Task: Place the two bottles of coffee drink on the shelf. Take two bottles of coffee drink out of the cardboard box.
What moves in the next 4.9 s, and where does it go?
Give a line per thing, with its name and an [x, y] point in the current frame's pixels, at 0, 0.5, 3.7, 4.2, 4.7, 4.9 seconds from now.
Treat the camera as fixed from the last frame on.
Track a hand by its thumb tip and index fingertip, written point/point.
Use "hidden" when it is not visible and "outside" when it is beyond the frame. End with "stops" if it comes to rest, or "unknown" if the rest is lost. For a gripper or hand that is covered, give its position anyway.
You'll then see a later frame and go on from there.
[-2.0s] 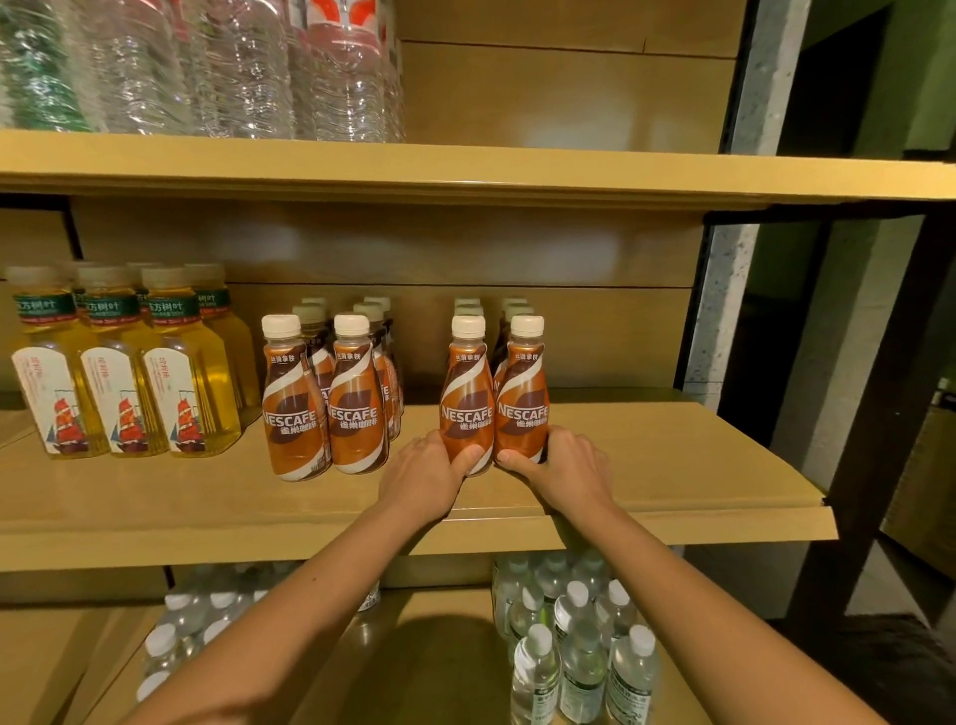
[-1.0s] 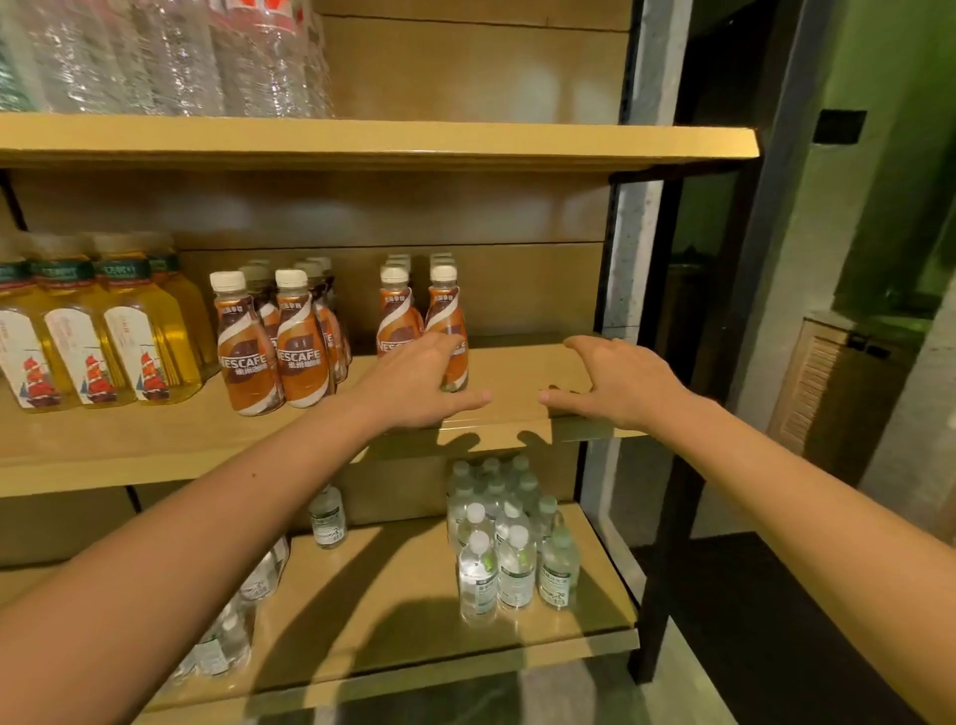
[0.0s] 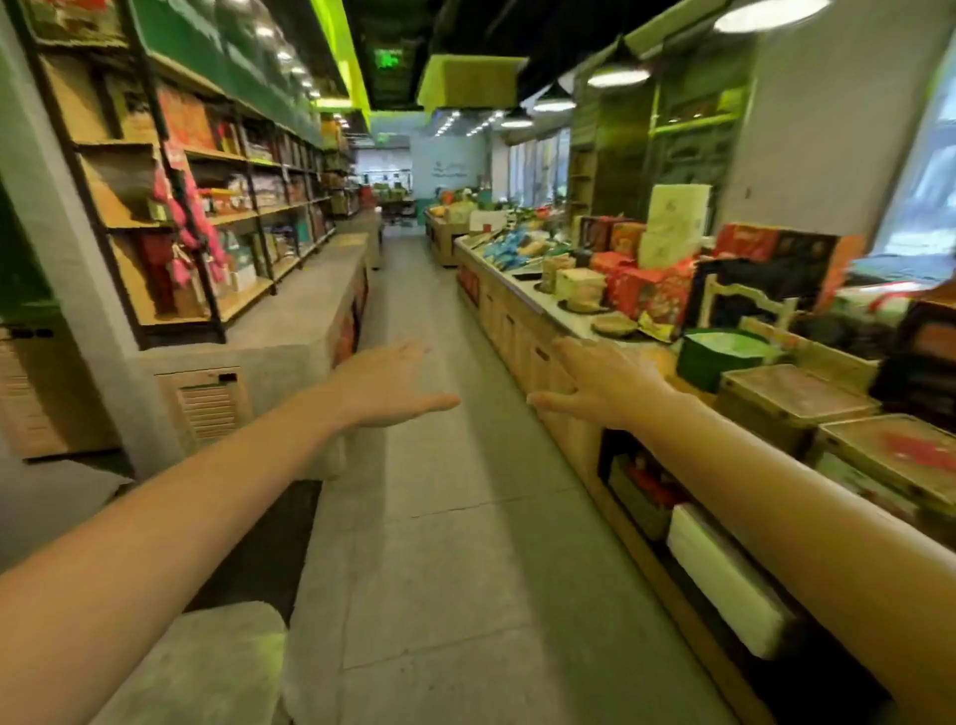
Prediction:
left hand: [490, 391]/[459, 333] outside unknown
right hand: [542, 393]/[570, 343] outside unknown

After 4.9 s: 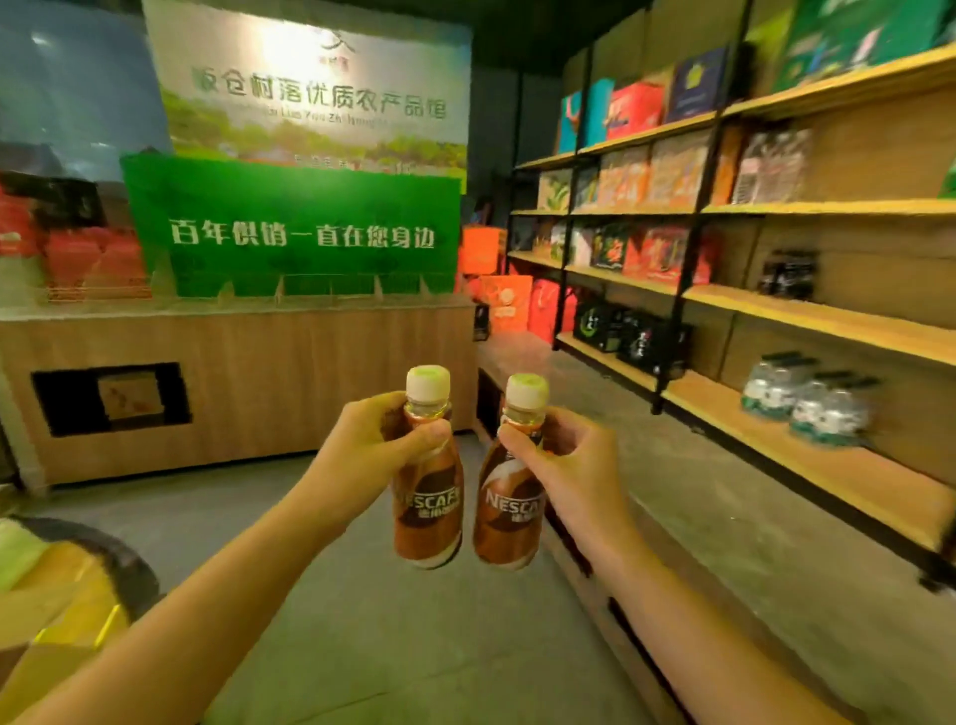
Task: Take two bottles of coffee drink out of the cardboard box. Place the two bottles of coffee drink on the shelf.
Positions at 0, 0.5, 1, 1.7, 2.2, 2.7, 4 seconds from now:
Nescafe coffee bottle: [427, 474] outside outside hidden outside outside outside
Nescafe coffee bottle: [512, 478] outside outside hidden hidden hidden hidden
left hand: [446, 423]/[451, 405] outside outside unknown
right hand: [491, 430]/[503, 422] outside outside unknown

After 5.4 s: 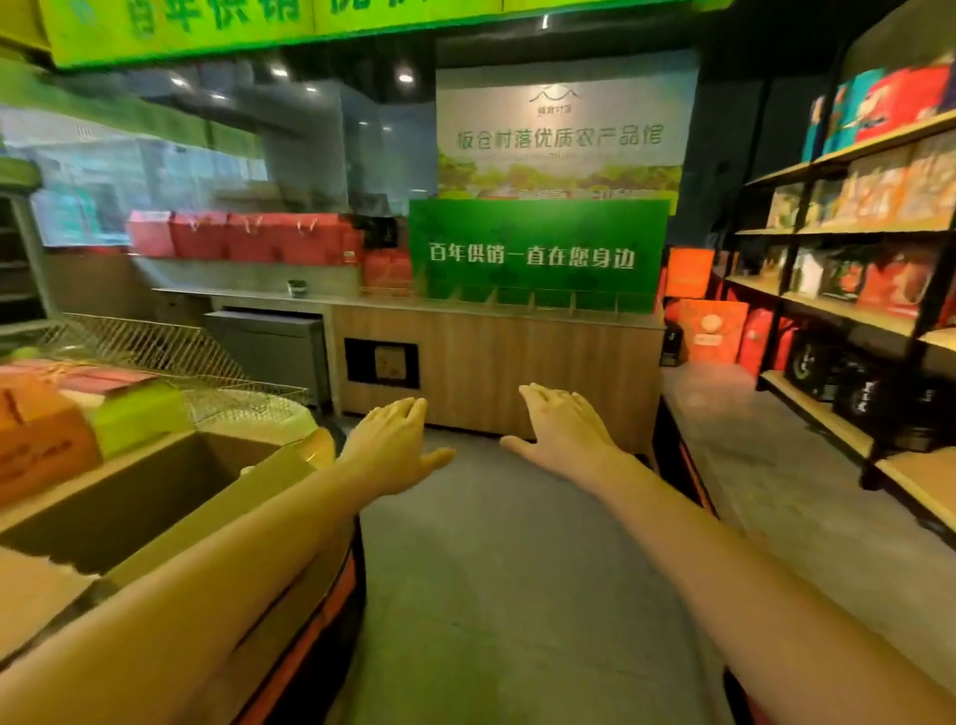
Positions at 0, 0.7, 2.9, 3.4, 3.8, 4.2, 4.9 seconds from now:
Nescafe coffee bottle: hidden [248, 432] [203, 450] [367, 407] [746, 544] outside hidden
Nescafe coffee bottle: hidden hidden [227, 424] [397, 413] [895, 636] hidden hidden
left hand: [459, 444]/[428, 389] [223, 394]/[194, 364] [213, 441]/[216, 426] [371, 390]/[372, 377] [771, 516]/[778, 500] unknown
right hand: [495, 435]/[520, 379] [254, 392]/[265, 366] [238, 414]/[262, 416] [402, 398]/[416, 395] [903, 572]/[939, 582] unknown

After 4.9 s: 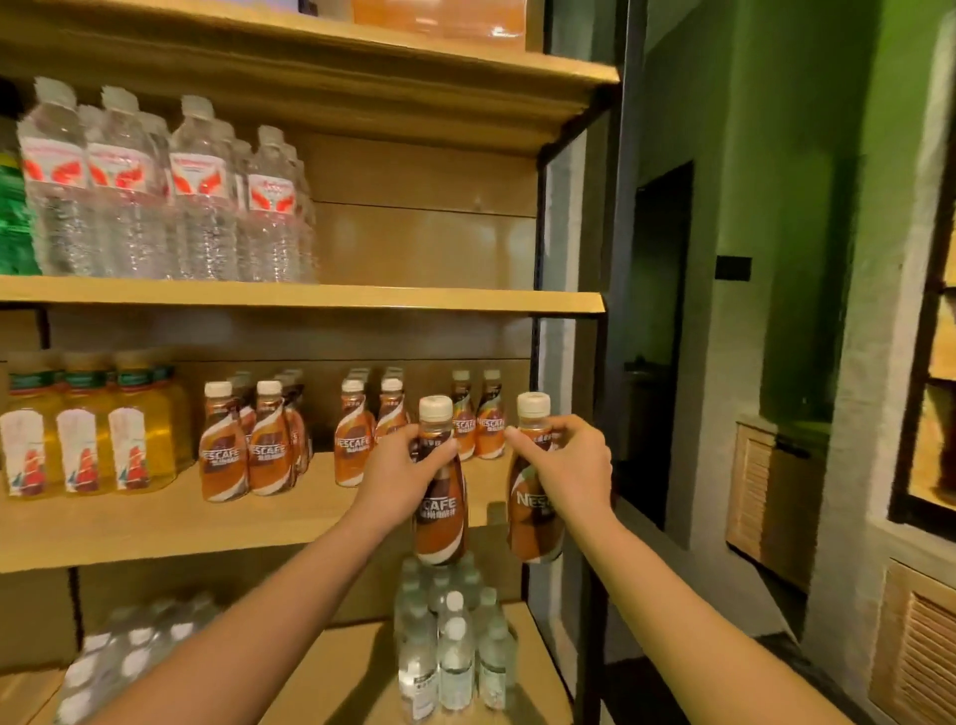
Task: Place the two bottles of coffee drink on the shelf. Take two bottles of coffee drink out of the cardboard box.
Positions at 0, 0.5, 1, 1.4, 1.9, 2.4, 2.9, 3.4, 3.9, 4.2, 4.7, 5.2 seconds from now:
Nescafe coffee bottle: [438, 484] [463, 434] [465, 429] [463, 429] [458, 419] stops
Nescafe coffee bottle: [533, 481] [511, 433] [501, 431] [498, 429] [491, 419] stops
left hand: [458, 436]/[452, 427] [471, 403]/[463, 399] [480, 420]/[464, 414] [482, 456]/[463, 466] [478, 447]/[452, 458] [483, 458]/[458, 438] [280, 535]/[235, 499] unknown
right hand: [508, 423]/[533, 421] [496, 397]/[517, 397] [487, 423]/[506, 419] [481, 456]/[502, 463] [480, 449]/[498, 452] [481, 448]/[502, 441] [275, 508]/[269, 467] unknown

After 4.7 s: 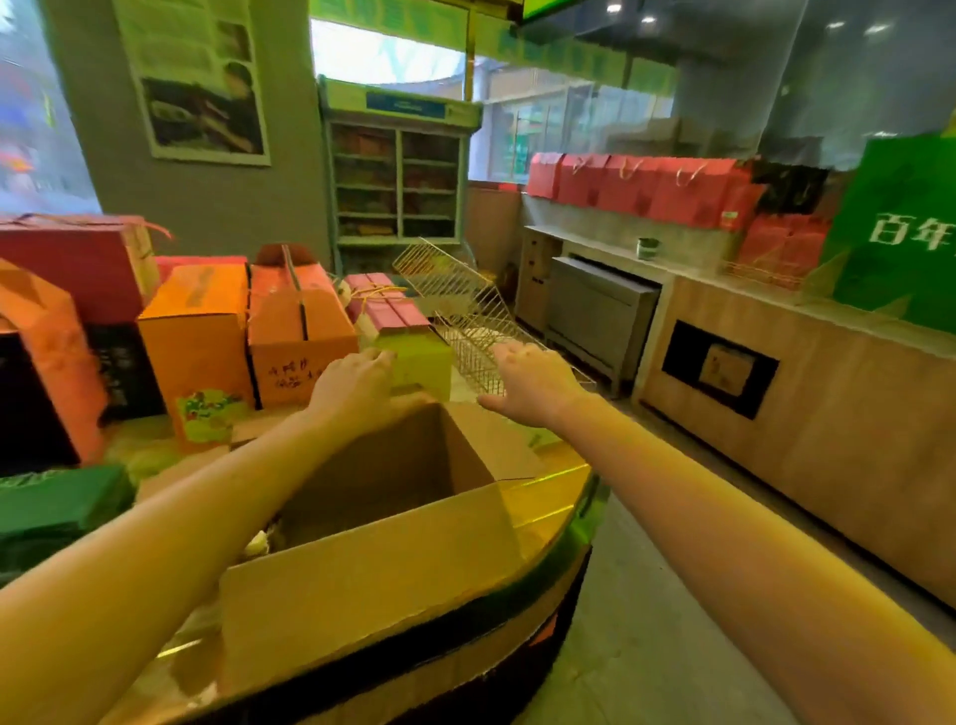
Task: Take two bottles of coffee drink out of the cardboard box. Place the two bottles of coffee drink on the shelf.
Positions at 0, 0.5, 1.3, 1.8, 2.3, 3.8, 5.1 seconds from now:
Nescafe coffee bottle: hidden [267, 507] [267, 507] [261, 502] [275, 486] hidden hidden
left hand: [431, 392]/[395, 347] [337, 385]/[299, 360] [276, 468]/[222, 477] [267, 513]/[233, 540] [269, 506]/[247, 524] unknown
right hand: [472, 394]/[490, 345] [359, 384]/[359, 353] [290, 461]/[267, 444] [258, 511]/[246, 497] [267, 495]/[257, 484] unknown

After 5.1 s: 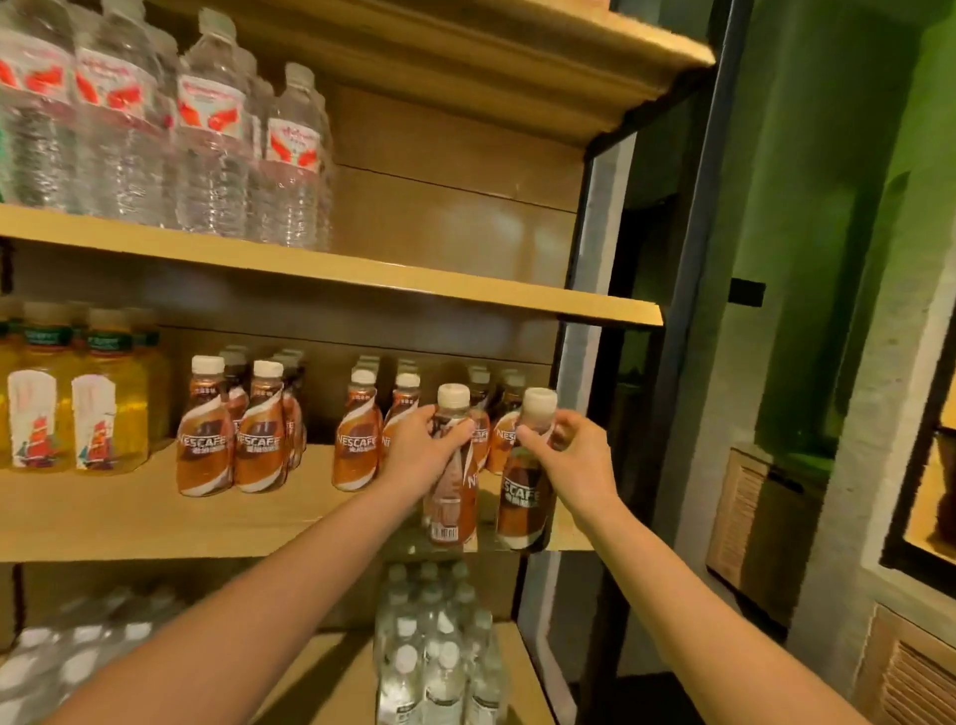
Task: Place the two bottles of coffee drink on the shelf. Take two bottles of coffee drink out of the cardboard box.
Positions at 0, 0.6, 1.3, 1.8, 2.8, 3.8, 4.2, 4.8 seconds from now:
Nescafe coffee bottle: [451, 468] [485, 440] [490, 438] [486, 436] [479, 429] [388, 478] hidden hidden
Nescafe coffee bottle: [527, 472] [522, 443] [526, 439] [524, 439] [516, 432] [432, 483] hidden hidden
left hand: [475, 418]/[454, 400] [497, 405]/[489, 397] [514, 464]/[457, 438] [494, 470]/[468, 450] [484, 465]/[444, 441] outside unknown
right hand: [516, 425]/[530, 414] [513, 409]/[521, 401] [498, 463]/[522, 436] [501, 477]/[518, 454] [491, 468]/[525, 448] outside unknown

